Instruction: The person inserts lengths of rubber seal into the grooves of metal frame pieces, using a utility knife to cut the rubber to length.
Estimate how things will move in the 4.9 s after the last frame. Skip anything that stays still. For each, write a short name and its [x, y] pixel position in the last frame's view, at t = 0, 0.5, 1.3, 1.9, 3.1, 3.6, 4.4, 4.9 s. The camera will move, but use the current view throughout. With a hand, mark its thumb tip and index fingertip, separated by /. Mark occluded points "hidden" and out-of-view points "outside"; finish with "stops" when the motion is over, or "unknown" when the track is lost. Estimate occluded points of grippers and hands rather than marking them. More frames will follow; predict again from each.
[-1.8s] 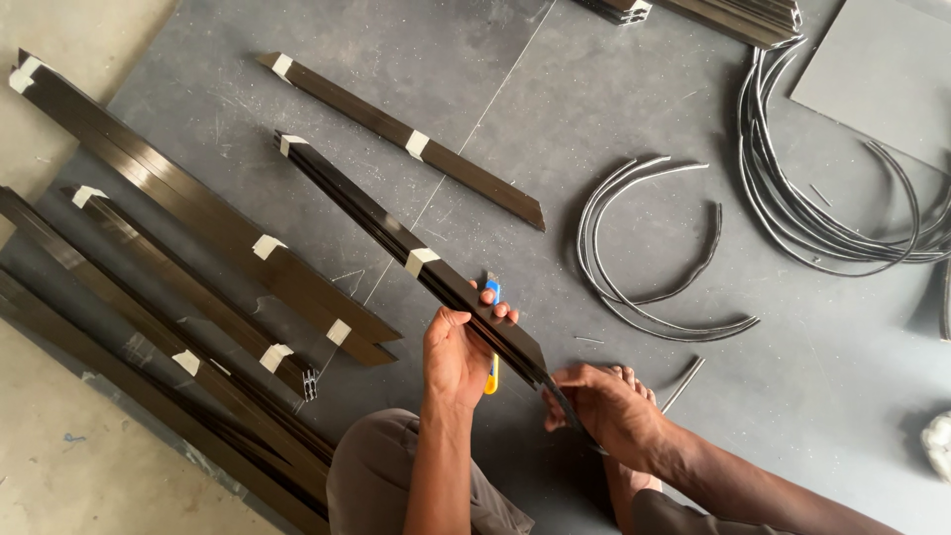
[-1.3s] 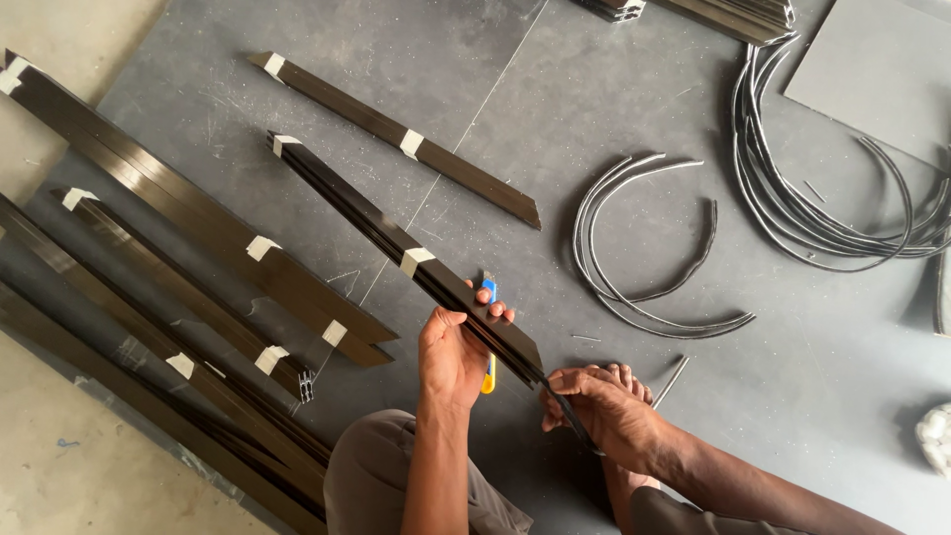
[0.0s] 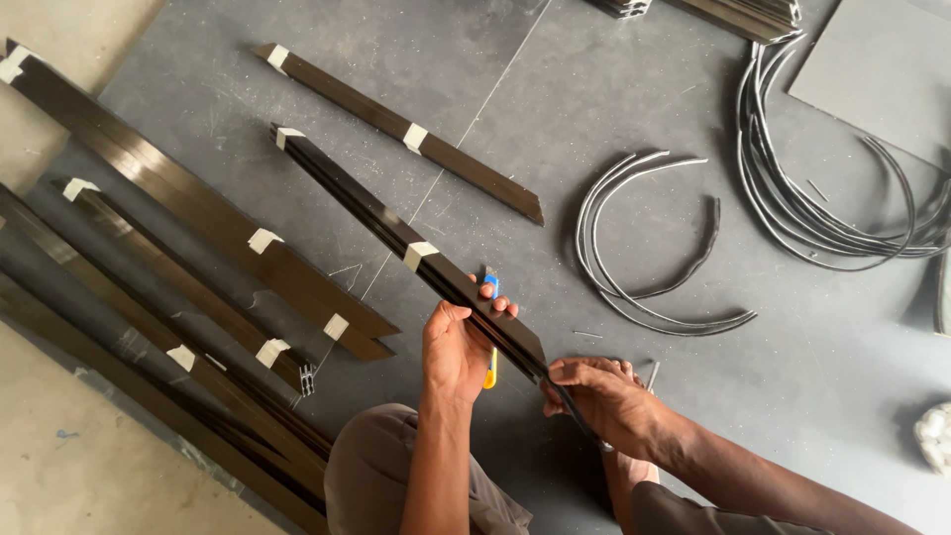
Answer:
short bronze frame pieces taped together: [413, 253] [412, 253] [414, 254] [410, 256] [413, 256] [386, 263] [404, 260] [405, 262]
black rubber seal strip: [600, 443] [590, 442] [599, 444] [591, 440] [590, 439] [515, 450] [547, 444] [551, 446]
left hand: [468, 305]/[472, 286] [466, 304]/[470, 286] [469, 304]/[472, 287] [468, 305]/[469, 287] [470, 308]/[471, 289] [428, 321]/[436, 292] [435, 297]/[458, 295] [439, 300]/[461, 300]
right hand: [562, 372]/[551, 382] [563, 370]/[549, 379] [577, 376]/[557, 381] [561, 367]/[547, 375] [566, 373]/[554, 387] [577, 348]/[579, 336] [572, 340]/[569, 327] [528, 349]/[518, 334]

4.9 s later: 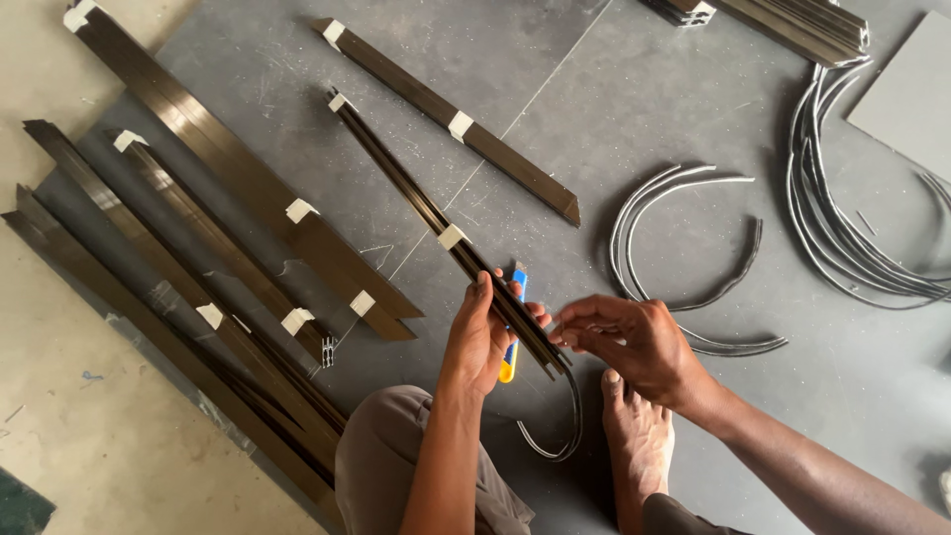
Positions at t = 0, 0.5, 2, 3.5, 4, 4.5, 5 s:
short bronze frame pieces taped together: [450, 235] [449, 236] [462, 254] [465, 259] [460, 262] [464, 262] [470, 267]
black rubber seal strip: [576, 431] [577, 432] [572, 443] [577, 459] [569, 457] [568, 438] [554, 401]
left hand: [480, 276]/[500, 279] [479, 275]/[499, 283] [456, 305]/[518, 307] [480, 306]/[512, 304] [473, 312]/[508, 317] [479, 314]/[521, 319] [474, 316]/[522, 315]
right hand: [568, 332]/[558, 317] [564, 346]/[564, 329] [495, 281]/[486, 267] [573, 408]/[567, 396] [558, 400]/[543, 392] [515, 333]/[504, 321] [496, 290]/[488, 274]

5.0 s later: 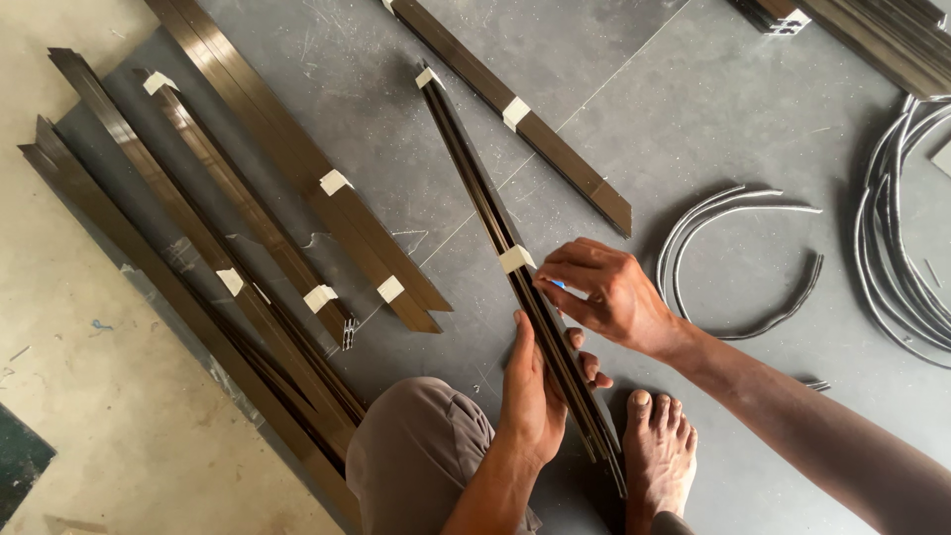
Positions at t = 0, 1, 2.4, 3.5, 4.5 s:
black rubber seal strip: [594, 424] [579, 383] hidden hidden hidden
left hand: [515, 316]/[567, 321] [522, 316]/[568, 320] [521, 321]/[567, 327] [524, 323]/[565, 323] [571, 303]/[577, 310]
right hand: [544, 292]/[537, 274] [526, 270]/[525, 254] [611, 415]/[596, 395] [598, 384]/[588, 367] [619, 349]/[617, 346]

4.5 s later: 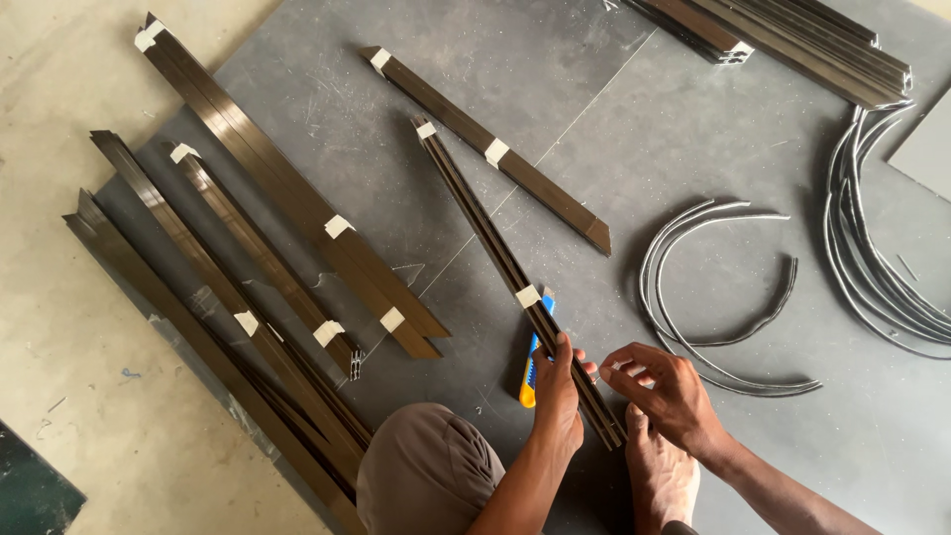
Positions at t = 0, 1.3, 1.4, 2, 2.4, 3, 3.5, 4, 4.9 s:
short bronze frame pieces taped together: [522, 288] [515, 277] [509, 277] [416, 218] [399, 192] stops
left hand: [561, 334]/[569, 341] [555, 338]/[548, 332] [551, 336]/[543, 327] [472, 268]/[450, 266] [455, 258]/[410, 252] [463, 251]/[417, 244] [440, 252]/[439, 265] [461, 238]/[431, 239] [470, 235]/[438, 241]
right hand: [606, 373]/[606, 372] [610, 382]/[602, 372] [602, 387]/[590, 374] [593, 378]/[585, 368] [606, 380]/[597, 372] [591, 404]/[590, 394] stops

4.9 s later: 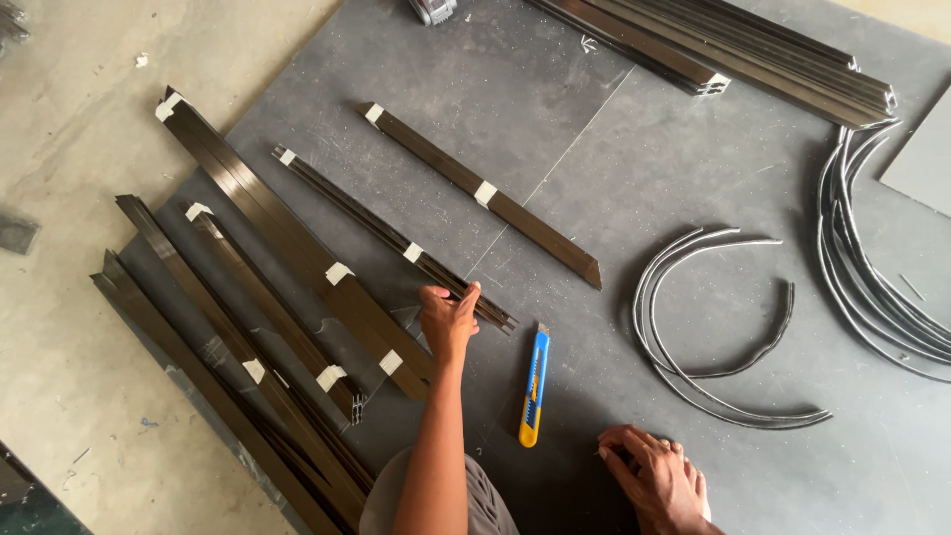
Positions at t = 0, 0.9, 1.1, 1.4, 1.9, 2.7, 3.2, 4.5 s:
short bronze frame pieces taped together: [404, 247] [418, 243] [426, 244] [424, 243] [424, 242] [423, 239] [441, 228] [435, 209]
left hand: [478, 282]/[449, 290] [473, 291]/[452, 311] [480, 294]/[463, 303] [478, 293]/[471, 293] [487, 282]/[471, 290] [476, 281]/[453, 280] [490, 278]/[459, 271] [526, 273]/[487, 237]
right hand: [604, 452]/[604, 444] [606, 452]/[608, 445] [608, 451]/[609, 444] [608, 451]/[609, 444] [607, 450]/[607, 442] [604, 453]/[608, 449] [605, 456]/[608, 443] [648, 212]/[661, 179]

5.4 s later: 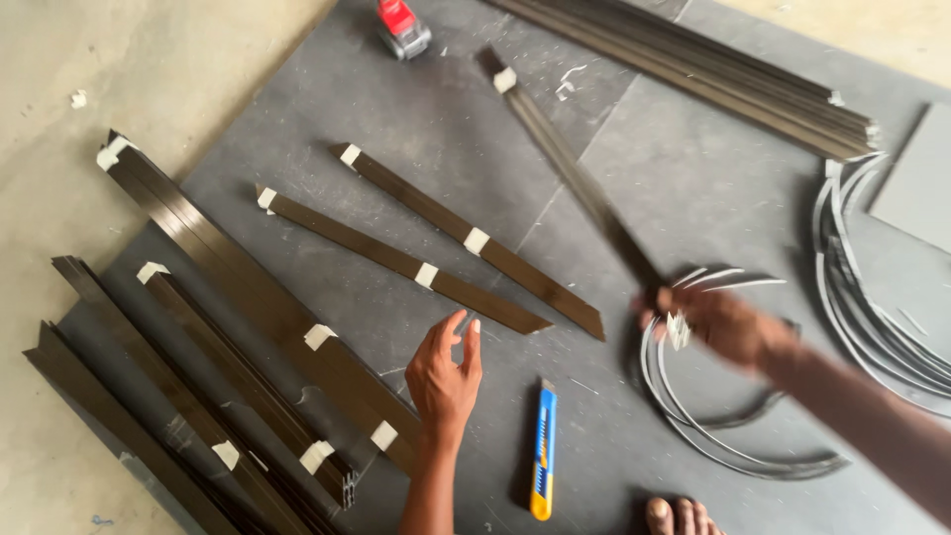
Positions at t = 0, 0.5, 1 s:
short bronze frame pieces taped together: [582, 186] [552, 443] [530, 503]
left hand: [474, 321]/[457, 311] [579, 470]/[544, 427] [543, 493]/[516, 470]
right hand: [669, 300]/[640, 302] outside outside

